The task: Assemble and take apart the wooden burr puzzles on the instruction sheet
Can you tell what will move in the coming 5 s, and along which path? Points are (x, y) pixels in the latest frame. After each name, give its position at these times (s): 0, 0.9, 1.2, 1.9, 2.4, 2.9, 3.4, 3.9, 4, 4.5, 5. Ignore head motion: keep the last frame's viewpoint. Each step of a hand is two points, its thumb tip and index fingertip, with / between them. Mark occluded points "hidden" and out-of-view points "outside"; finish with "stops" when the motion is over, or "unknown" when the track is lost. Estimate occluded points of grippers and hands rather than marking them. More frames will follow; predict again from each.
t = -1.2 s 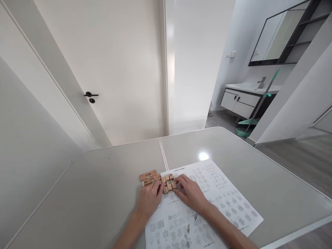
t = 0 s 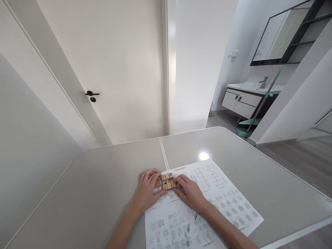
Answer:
set of three slotted wooden plates: (153, 180) (153, 180) (153, 180) (153, 180) (153, 180) (153, 180) (158, 180) (169, 205) (174, 207) (175, 211) (175, 214)
left hand: (165, 191)/(163, 173) (164, 188)/(158, 169) (166, 188)/(159, 170) (163, 184)/(158, 170) (138, 170)/(136, 169) (151, 184)/(146, 172) (151, 188)/(147, 173) (154, 215)/(151, 195) (159, 218)/(155, 196) (155, 203)/(153, 204) (157, 203)/(154, 206)
right hand: (176, 188)/(174, 185) (176, 186)/(170, 181) (176, 186)/(172, 182) (175, 188)/(175, 188) (186, 194)/(186, 198) (210, 211)/(212, 219) (211, 211)/(212, 220) (212, 211)/(212, 218) (212, 211)/(212, 218) (211, 212)/(211, 219) (173, 228)/(166, 223)

